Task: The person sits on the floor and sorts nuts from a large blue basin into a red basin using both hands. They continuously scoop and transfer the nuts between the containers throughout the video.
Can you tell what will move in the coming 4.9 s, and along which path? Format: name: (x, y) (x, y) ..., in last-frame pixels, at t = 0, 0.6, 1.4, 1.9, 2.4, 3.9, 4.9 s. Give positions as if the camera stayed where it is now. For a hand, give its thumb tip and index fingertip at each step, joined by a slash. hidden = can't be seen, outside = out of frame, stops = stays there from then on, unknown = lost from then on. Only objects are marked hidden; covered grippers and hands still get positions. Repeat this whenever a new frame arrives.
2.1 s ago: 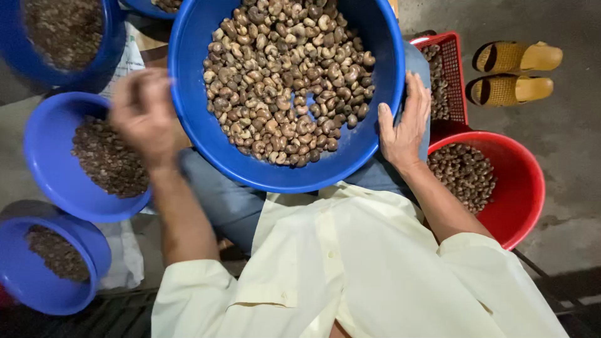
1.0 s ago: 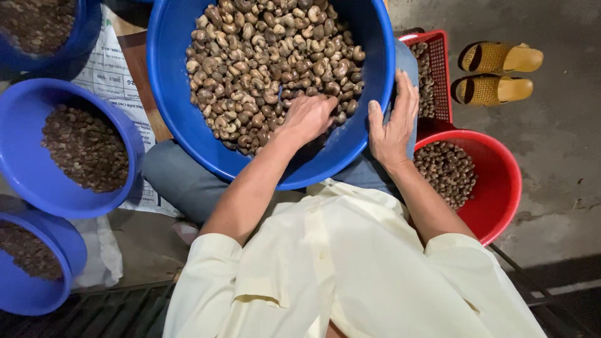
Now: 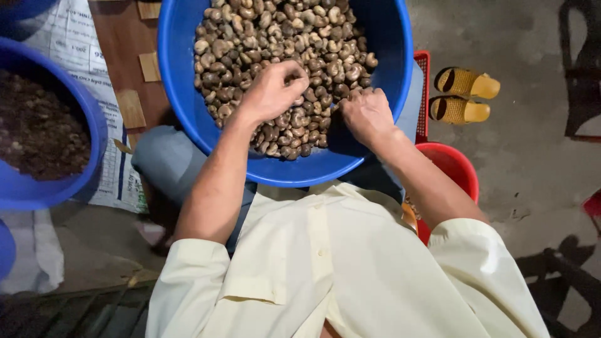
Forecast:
left hand: (302, 84)/(305, 87) (301, 92)/(299, 92) (287, 78)/(291, 64) (282, 81)/(282, 79) (280, 84)/(284, 66) (269, 49)/(272, 53) (271, 50)/(268, 56)
right hand: (349, 108)/(354, 113) (344, 111)/(344, 109) (343, 56)/(346, 75) (337, 108)/(334, 102) (317, 69)/(322, 64) (298, 43)/(307, 25) (290, 113)/(289, 89)

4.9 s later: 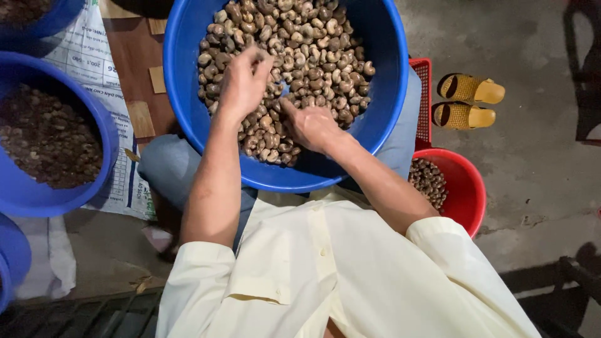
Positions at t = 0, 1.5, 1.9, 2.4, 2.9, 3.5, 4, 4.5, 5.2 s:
small handful of brown cashew nuts: hidden hidden hidden hidden hidden (292, 95) (279, 77) (267, 77) (268, 78)
left hand: (270, 63)/(267, 69) (288, 107)/(296, 96) (287, 109)/(294, 100) (290, 118)/(298, 103) (292, 123)/(295, 113) (308, 106)/(309, 95) (282, 69)/(290, 47) (274, 55)/(280, 49) (278, 55)/(275, 61)
right hand: (289, 123)/(288, 100) (323, 123)/(311, 105) (320, 138)/(313, 126) (323, 140)/(308, 120) (322, 141)/(309, 123) (321, 140)/(307, 121) (322, 138)/(316, 123) (315, 112)/(311, 98) (305, 85)/(311, 72)

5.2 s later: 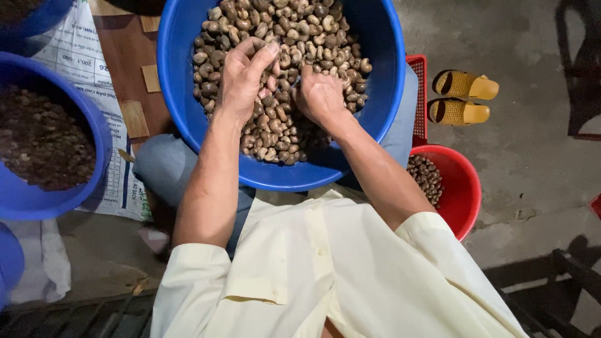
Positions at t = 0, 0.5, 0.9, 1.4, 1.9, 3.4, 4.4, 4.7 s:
handful of brown cashew nuts: hidden (366, 77) (368, 83) (360, 89) hidden (353, 94) (368, 108) (369, 110)
left hand: (275, 50)/(272, 56) (285, 68)/(289, 60) (289, 117)/(311, 102) (294, 98)/(303, 82) (297, 87)/(302, 81) (295, 92)/(291, 82) (268, 56)/(263, 51) (270, 72)/(259, 53)
right hand: (303, 81)/(308, 68) (378, 45)/(365, 58) (372, 50)/(367, 63) (358, 62)/(350, 63) (329, 99)/(320, 82) (363, 56)/(344, 73) (361, 88)/(356, 93) (364, 88)/(359, 92)

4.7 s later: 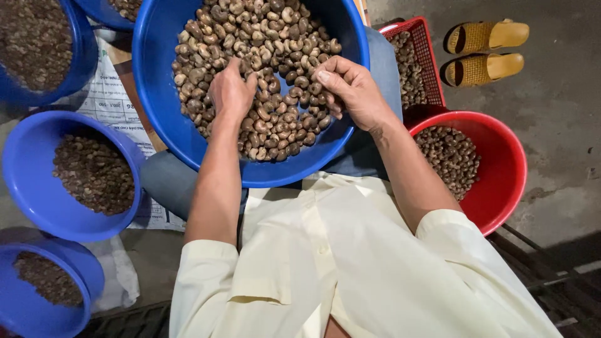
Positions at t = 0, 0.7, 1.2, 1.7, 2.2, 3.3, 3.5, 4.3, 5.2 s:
small handful of brown cashew nuts: hidden (208, 85) (213, 82) (217, 83) (221, 85) (225, 84) (225, 84) (227, 84) (233, 85)
left hand: (251, 78)/(237, 62) (203, 62)/(209, 57) (209, 56)/(213, 55) (214, 57)/(218, 56) (220, 58)/(224, 58) (229, 60)/(229, 60) (230, 61)/(229, 60) (234, 62)/(232, 61) (239, 64)/(239, 64)
right hand: (321, 74)/(319, 79) (326, 98)/(335, 100) (323, 69)/(326, 74) (320, 110)/(328, 111) (336, 60)/(348, 70) (326, 71)/(330, 72) (323, 79)/(335, 81) (303, 67)/(305, 76) (337, 74)/(343, 76)

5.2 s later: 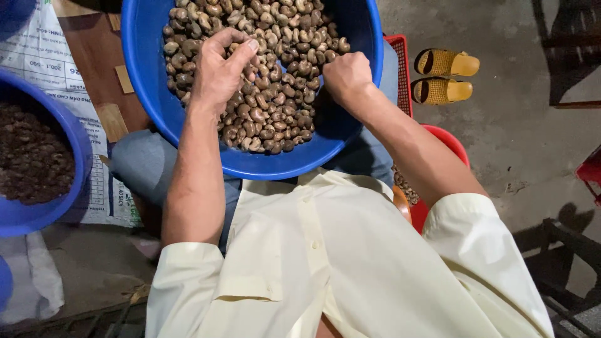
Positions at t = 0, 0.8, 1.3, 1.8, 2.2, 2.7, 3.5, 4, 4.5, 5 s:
handful of brown cashew nuts: hidden (338, 58) (341, 56) (345, 53) (348, 51) (353, 48) hidden hidden (297, 97) (287, 92)
small handful of brown cashew nuts: (244, 68) (246, 67) (246, 66) (247, 66) hidden hidden hidden hidden (261, 68) (278, 85)
left hand: (255, 46)/(254, 46) (258, 50)/(258, 51) (260, 52)/(260, 52) (262, 55)/(262, 55) (265, 61)/(266, 53) (280, 90)/(289, 80) (275, 81)/(273, 74) (277, 78)/(271, 71) (272, 50)/(272, 49) (271, 62)/(276, 40)
right hand: (338, 75)/(343, 78) (336, 22)/(316, 44) (334, 85)/(341, 87) (321, 86)/(329, 86) (362, 12)/(332, 27) (352, 12)/(353, 29) (326, 70)/(329, 62) (323, 79)/(330, 71) (295, 72)/(284, 85) (289, 57)/(270, 70)

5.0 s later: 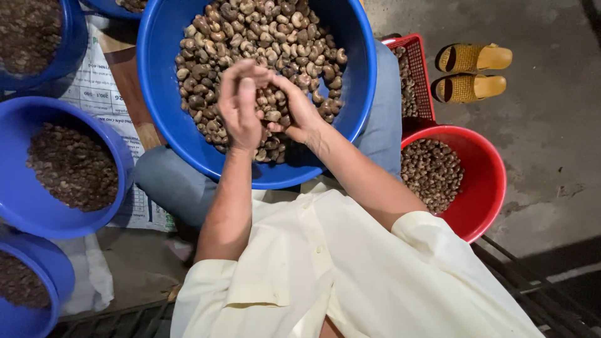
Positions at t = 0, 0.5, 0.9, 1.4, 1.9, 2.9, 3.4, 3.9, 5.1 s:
handful of brown cashew nuts: (272, 107) (422, 105) (438, 168) hidden hidden hidden hidden hidden hidden
left hand: (250, 82)/(253, 62) (266, 89)/(269, 81) (274, 81)/(281, 78) (310, 120)/(313, 111) (307, 109)/(307, 107) (275, 78)/(265, 60) (239, 56)/(241, 60) (265, 82)/(265, 74) (264, 73)/(262, 54)
right hand: (273, 75)/(258, 87) (436, 78)/(418, 84) (451, 157)/(443, 154) (431, 132)/(434, 132) (384, 77)/(382, 61) (298, 94)/(298, 83) (305, 93)/(293, 77) (305, 98)/(303, 91) (307, 101)/(306, 93)

